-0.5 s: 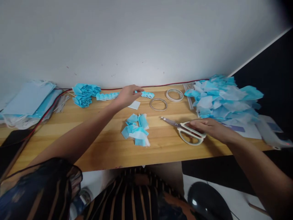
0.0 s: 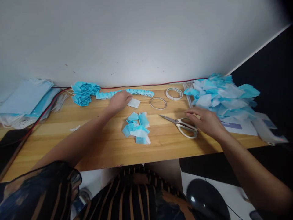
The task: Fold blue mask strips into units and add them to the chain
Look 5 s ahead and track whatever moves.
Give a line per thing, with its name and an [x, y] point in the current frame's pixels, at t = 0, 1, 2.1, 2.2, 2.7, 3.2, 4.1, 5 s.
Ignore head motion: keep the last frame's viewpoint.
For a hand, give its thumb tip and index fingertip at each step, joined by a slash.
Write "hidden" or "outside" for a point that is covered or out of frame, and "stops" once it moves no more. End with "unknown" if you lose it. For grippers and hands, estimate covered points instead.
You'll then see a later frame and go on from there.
white and blue mask piece: [134, 103] [132, 105] stops
left hand: [130, 98]/[132, 98] [128, 100]/[127, 95] [132, 108]/[130, 101] [131, 106]/[131, 101] [134, 111]/[132, 101] [133, 112]/[131, 101] [131, 105]/[133, 110] [133, 110]/[132, 114]
right hand: [187, 114]/[184, 115] [136, 103]/[135, 92] [137, 108]/[137, 109] [138, 108]/[138, 109] [138, 107]/[139, 109] [136, 109]/[135, 99] [137, 107]/[136, 97] [137, 112]/[132, 113]

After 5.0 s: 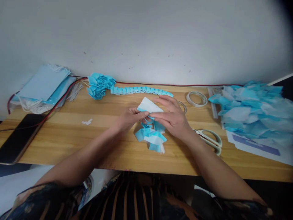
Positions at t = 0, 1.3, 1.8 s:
right hand: [155, 116]/[149, 117] [153, 116]/[151, 107] [153, 116]/[155, 111]

